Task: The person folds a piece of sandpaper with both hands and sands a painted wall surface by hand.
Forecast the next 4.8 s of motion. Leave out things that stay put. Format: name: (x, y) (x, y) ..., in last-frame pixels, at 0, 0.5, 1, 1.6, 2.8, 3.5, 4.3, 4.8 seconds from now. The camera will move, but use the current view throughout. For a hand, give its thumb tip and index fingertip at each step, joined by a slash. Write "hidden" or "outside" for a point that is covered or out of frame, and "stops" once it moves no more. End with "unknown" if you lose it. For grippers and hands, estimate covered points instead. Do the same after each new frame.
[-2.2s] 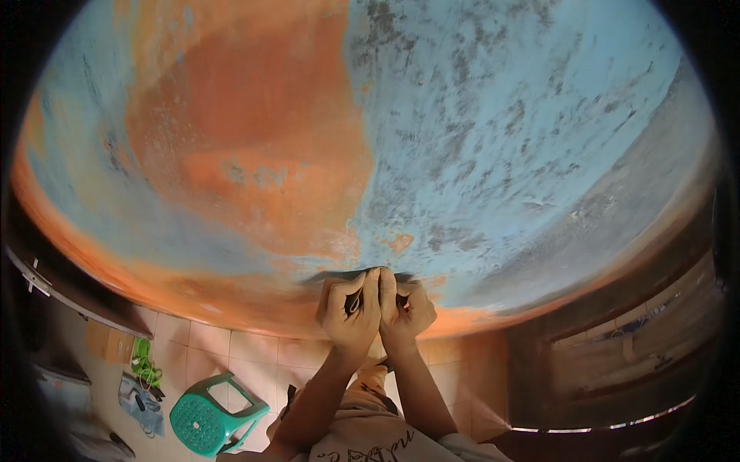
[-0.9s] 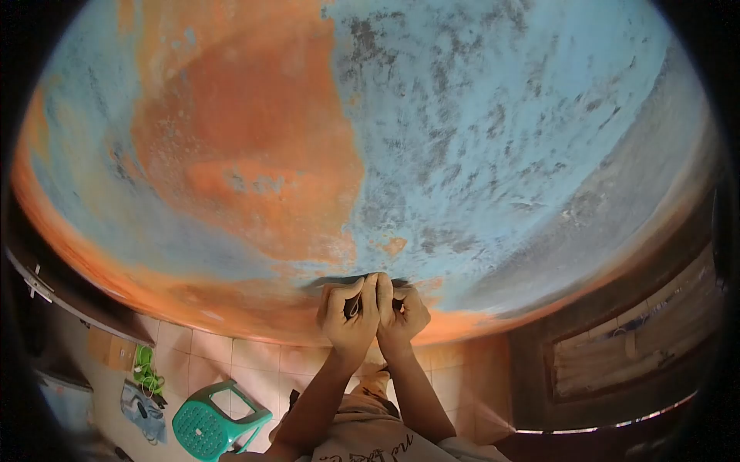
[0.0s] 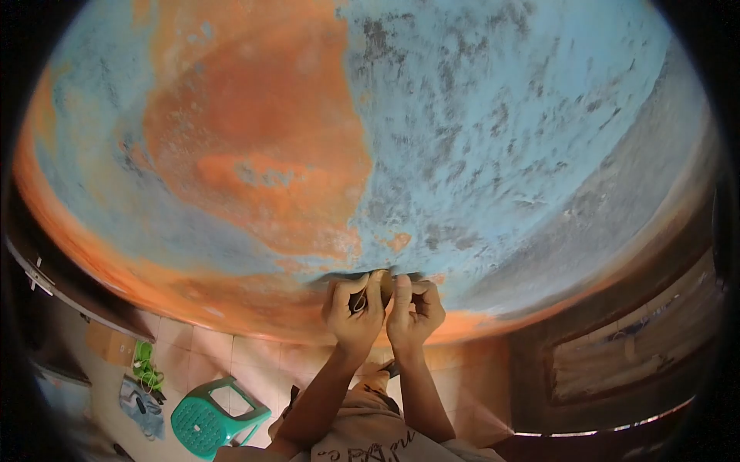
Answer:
right hand: (404, 279)/(400, 292) (387, 278)/(382, 287) (388, 278)/(383, 288) (390, 281)/(385, 291) stops

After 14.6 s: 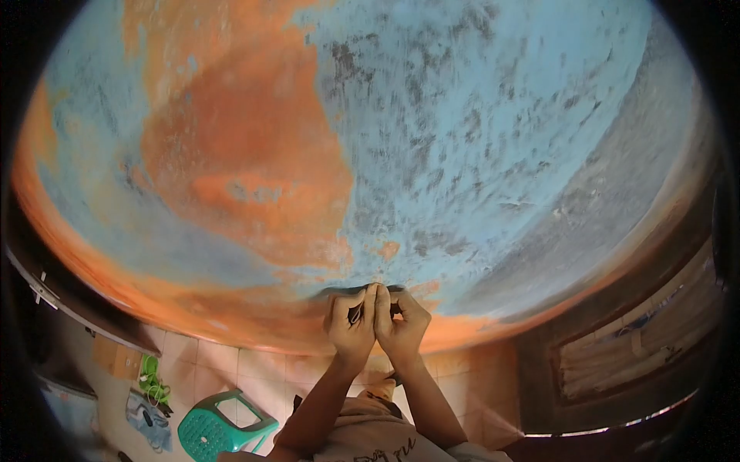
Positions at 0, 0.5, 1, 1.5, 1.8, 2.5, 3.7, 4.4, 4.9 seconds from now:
folded brown sandpaper: (360, 311) (359, 307) (360, 310) (360, 306) (358, 304) (371, 312) (374, 303) stops
left hand: (372, 290)/(363, 298) (372, 289)/(361, 297) (373, 290)/(362, 295) (372, 287)/(362, 294) (368, 285)/(360, 293) (384, 289)/(374, 296) (383, 284)/(374, 289) stops
right hand: (383, 288)/(382, 300) (383, 286)/(383, 297) (381, 288)/(384, 300) (384, 284)/(383, 297) (383, 283)/(383, 297) (394, 288)/(394, 300) (398, 278)/(397, 289) stops

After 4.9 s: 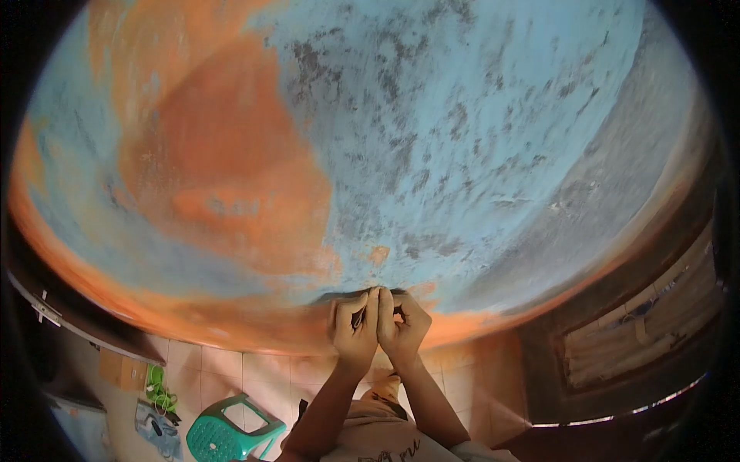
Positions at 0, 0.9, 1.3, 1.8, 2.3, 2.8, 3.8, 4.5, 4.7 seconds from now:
folded brown sandpaper: (363, 315) (384, 315) (382, 323) (384, 311) (384, 310) (371, 312) (383, 312) (387, 309) (380, 308)
left hand: (374, 295)/(366, 300) (388, 315)/(384, 308) (325, 316)/(324, 312) (349, 293)/(272, 274) (323, 297)/(275, 274) (318, 305)/(277, 274) (320, 303)/(276, 276) unknown
right hand: (385, 294)/(385, 304) (386, 323)/(395, 310) (374, 327)/(388, 306) (372, 317)/(384, 292) (366, 310)/(381, 288) (363, 313)/(374, 290) (373, 307)/(386, 289) (363, 312)/(370, 288) (368, 312)/(377, 286)

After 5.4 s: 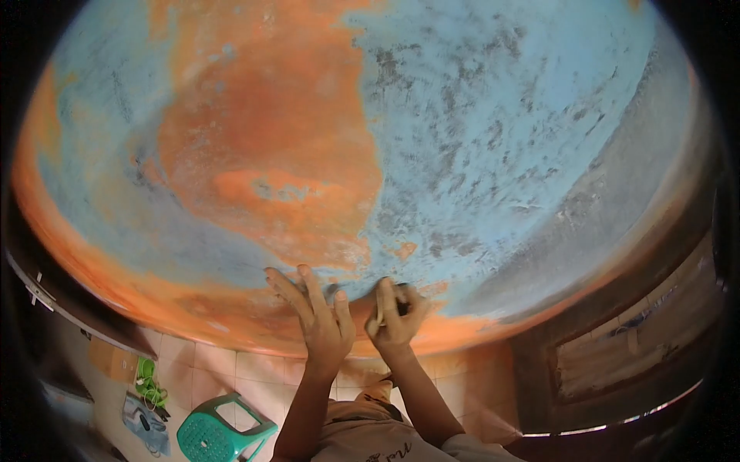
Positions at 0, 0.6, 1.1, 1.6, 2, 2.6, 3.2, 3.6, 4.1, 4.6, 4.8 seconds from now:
folded brown sandpaper: (388, 300) (382, 307) (398, 301) (409, 298) (410, 300) (416, 298) (407, 312) (414, 303) (406, 306) (409, 303) (412, 302)
left hand: (338, 294)/(300, 264) (337, 291)/(299, 264) (353, 291)/(300, 264) stops
right hand: (389, 301)/(394, 277) (390, 305)/(394, 280) (400, 301)/(400, 278) (406, 297)/(408, 275) (404, 299)/(408, 276) (409, 300)/(424, 285) (417, 287)/(415, 284) (407, 291)/(411, 285) (406, 289)/(409, 284) (412, 284)/(414, 283) (414, 285)/(415, 282)

